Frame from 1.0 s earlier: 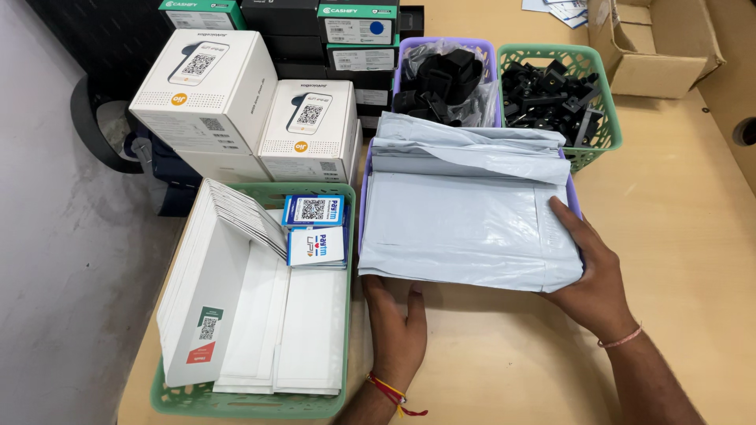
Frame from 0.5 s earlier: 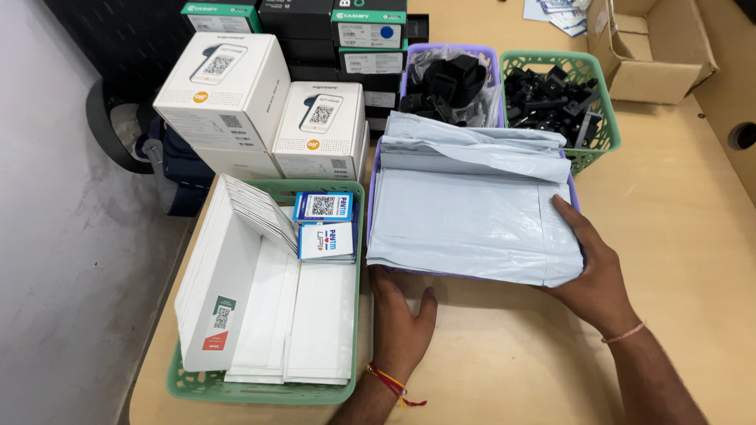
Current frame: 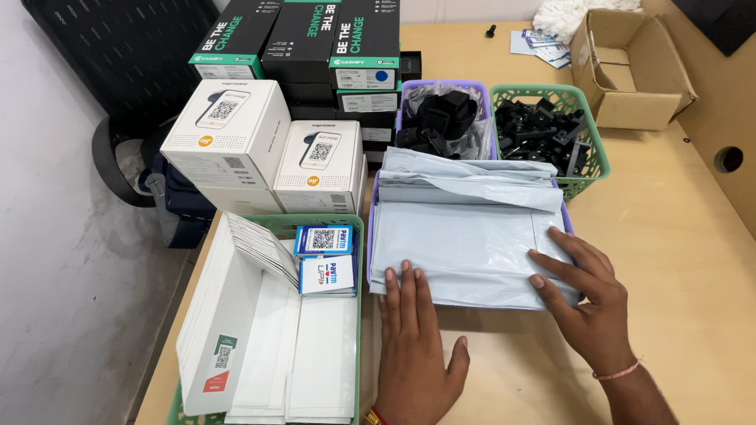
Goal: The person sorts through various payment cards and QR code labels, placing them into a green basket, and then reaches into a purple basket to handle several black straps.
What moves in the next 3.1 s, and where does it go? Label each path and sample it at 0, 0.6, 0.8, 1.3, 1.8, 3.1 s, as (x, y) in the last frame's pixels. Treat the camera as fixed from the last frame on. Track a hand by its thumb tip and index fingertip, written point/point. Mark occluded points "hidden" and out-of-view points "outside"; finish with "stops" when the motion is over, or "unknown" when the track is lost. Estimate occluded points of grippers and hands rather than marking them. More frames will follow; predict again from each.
left hand: (461, 339)/(418, 275) (452, 334)/(426, 270) (476, 381)/(439, 305) (232, 383)/(160, 363) (225, 372)/(171, 345) (471, 410)/(456, 334)
right hand: (534, 280)/(535, 255) (493, 327)/(498, 284) (487, 333)/(497, 290) outside/(333, 351) outside/(327, 357) (474, 380)/(481, 320)

